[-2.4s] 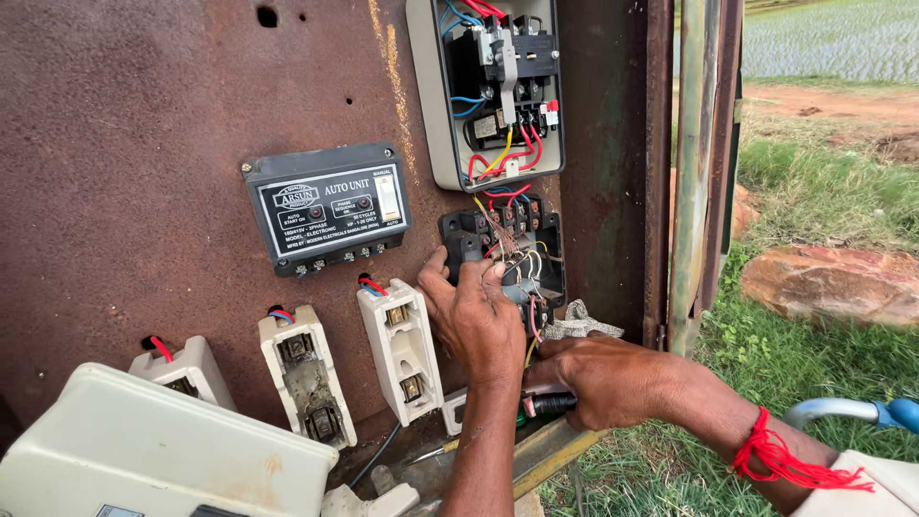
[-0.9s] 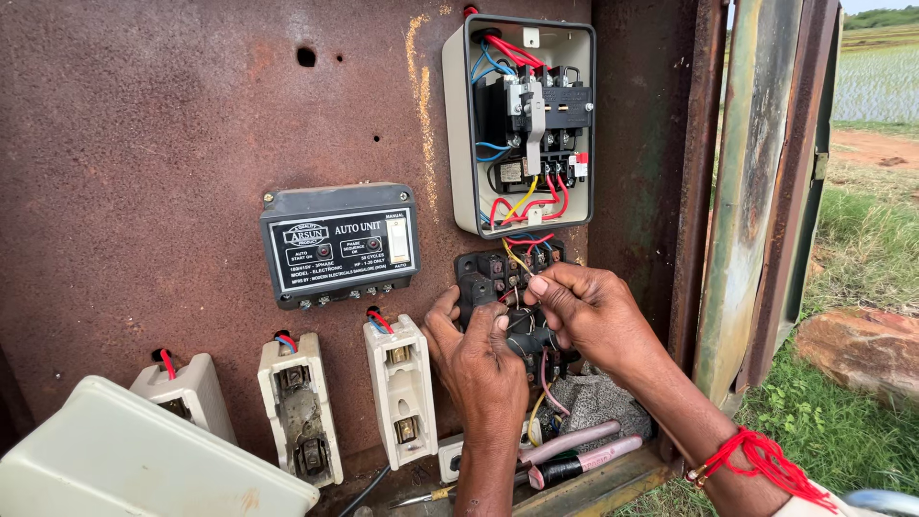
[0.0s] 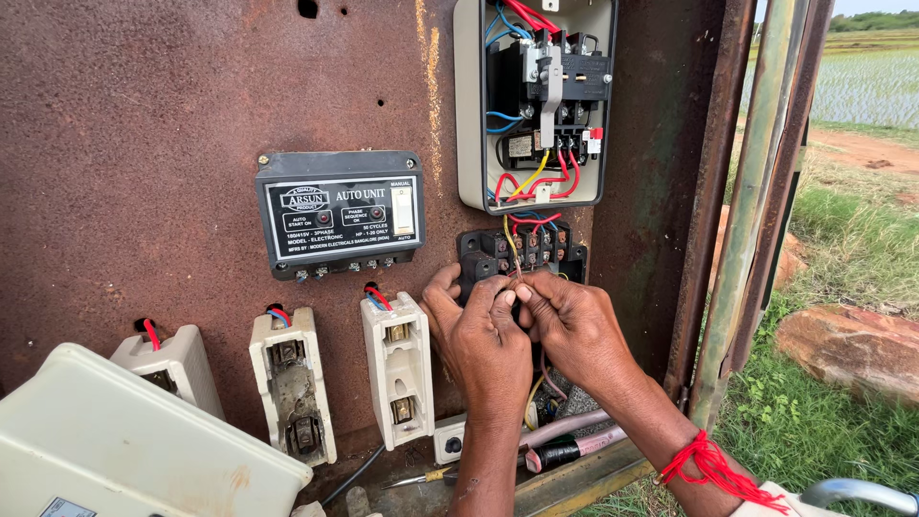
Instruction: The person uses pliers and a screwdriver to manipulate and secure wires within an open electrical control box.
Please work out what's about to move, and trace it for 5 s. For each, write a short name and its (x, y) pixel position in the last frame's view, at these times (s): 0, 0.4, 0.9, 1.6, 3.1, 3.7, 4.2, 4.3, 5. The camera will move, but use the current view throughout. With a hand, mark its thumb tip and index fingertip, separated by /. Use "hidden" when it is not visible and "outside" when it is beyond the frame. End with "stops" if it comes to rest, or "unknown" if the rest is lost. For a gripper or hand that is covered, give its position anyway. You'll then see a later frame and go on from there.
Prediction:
left hand: (508, 298)/(509, 282) (508, 312)/(513, 271) (513, 285)/(513, 242) (495, 276)/(510, 246) (512, 278)/(514, 245) (490, 277)/(507, 235) (511, 315)/(497, 295) (510, 311)/(501, 300) (505, 295)/(499, 287)
right hand: (518, 292)/(510, 294) (519, 293)/(510, 296) (519, 297)/(525, 313) (528, 294)/(528, 287) (521, 303)/(525, 267) (517, 294)/(523, 281) (517, 293)/(516, 278) (518, 291)/(515, 276) (521, 295)/(518, 285)

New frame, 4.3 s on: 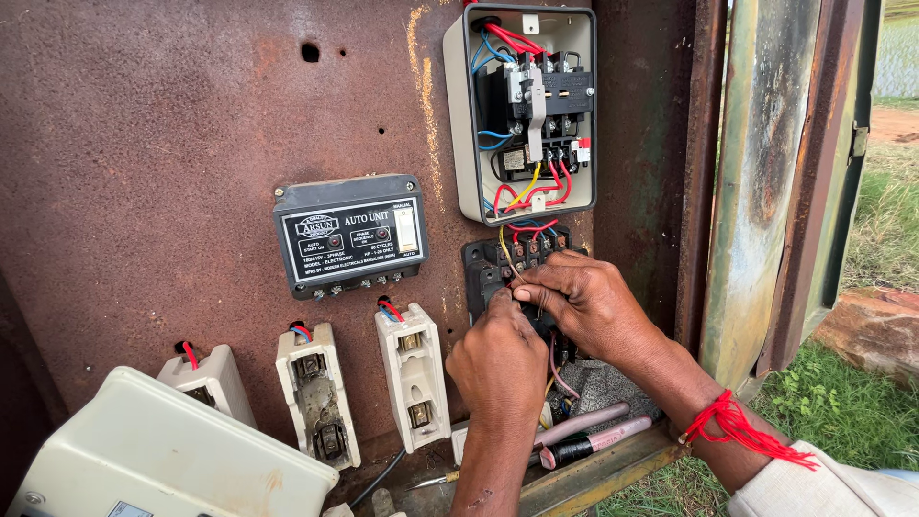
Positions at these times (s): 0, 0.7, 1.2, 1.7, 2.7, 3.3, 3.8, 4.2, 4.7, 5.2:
left hand: (517, 313)/(510, 303) (512, 297)/(507, 290) (511, 306)/(501, 298) (506, 293)/(512, 243) (507, 290)/(507, 249) (512, 288)/(510, 251) (508, 281)/(511, 249) (503, 275)/(513, 246) (488, 258)/(498, 239) (527, 327)/(512, 310)

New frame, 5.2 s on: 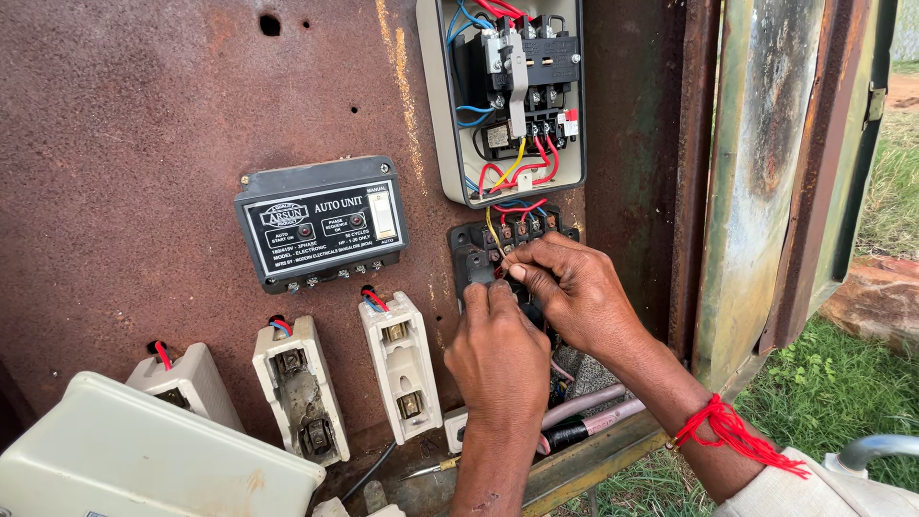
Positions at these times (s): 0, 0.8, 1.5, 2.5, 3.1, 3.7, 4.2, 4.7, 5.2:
left hand: (519, 312)/(503, 295) (494, 295)/(493, 273) (492, 295)/(491, 275) (494, 292)/(489, 277) (494, 295)/(488, 278) (493, 296)/(507, 238) (489, 290)/(507, 237) (482, 292)/(505, 237) (486, 284)/(505, 239)

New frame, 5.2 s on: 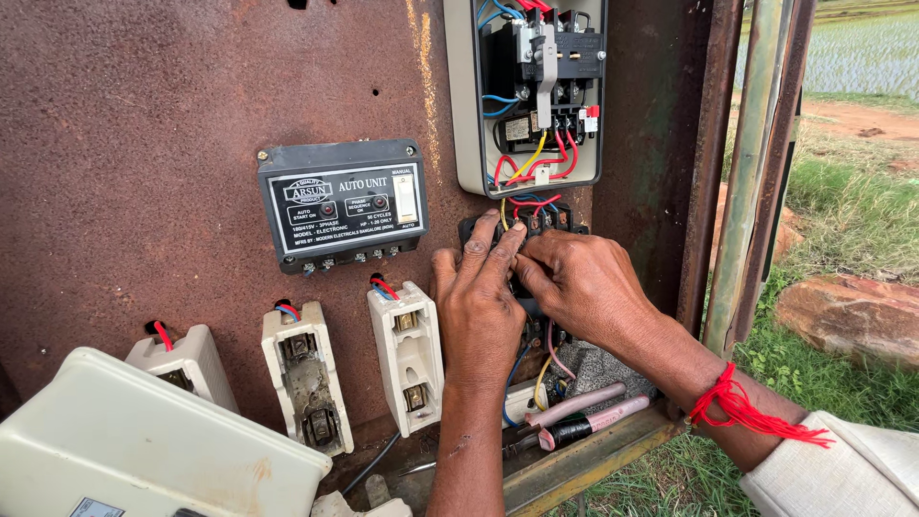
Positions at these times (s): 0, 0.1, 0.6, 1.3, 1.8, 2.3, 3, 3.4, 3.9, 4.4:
left hand: (496, 275)/(519, 230) (494, 275)/(518, 229) (501, 272)/(513, 233) (498, 282)/(488, 217) (487, 262)/(494, 214) (509, 220)/(500, 224) (503, 263)/(490, 223) (517, 293)/(505, 273) (511, 290)/(503, 269) (507, 292)/(495, 266)

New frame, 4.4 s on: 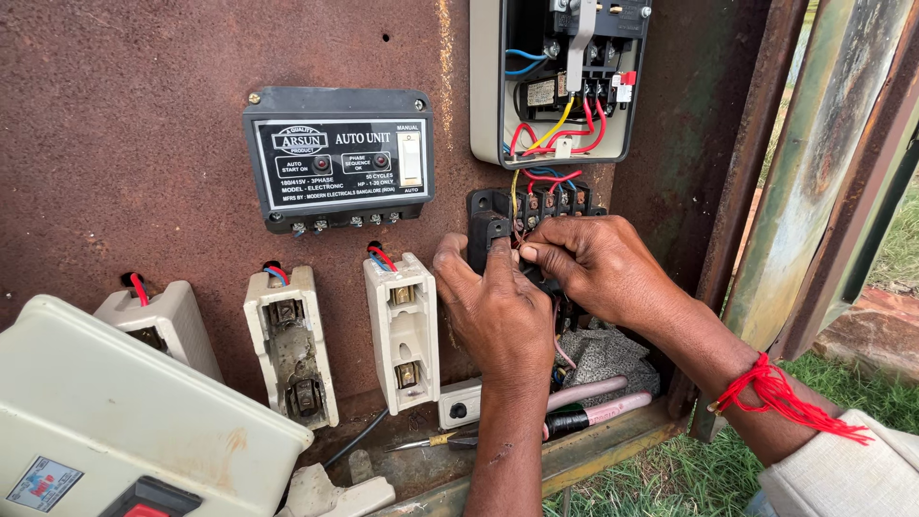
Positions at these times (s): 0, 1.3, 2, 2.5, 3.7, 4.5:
right hand: (529, 254)/(530, 250) (522, 252)/(530, 252) (524, 224)/(532, 264) (554, 239)/(559, 232) (528, 244)/(531, 229) (519, 239)/(522, 228)

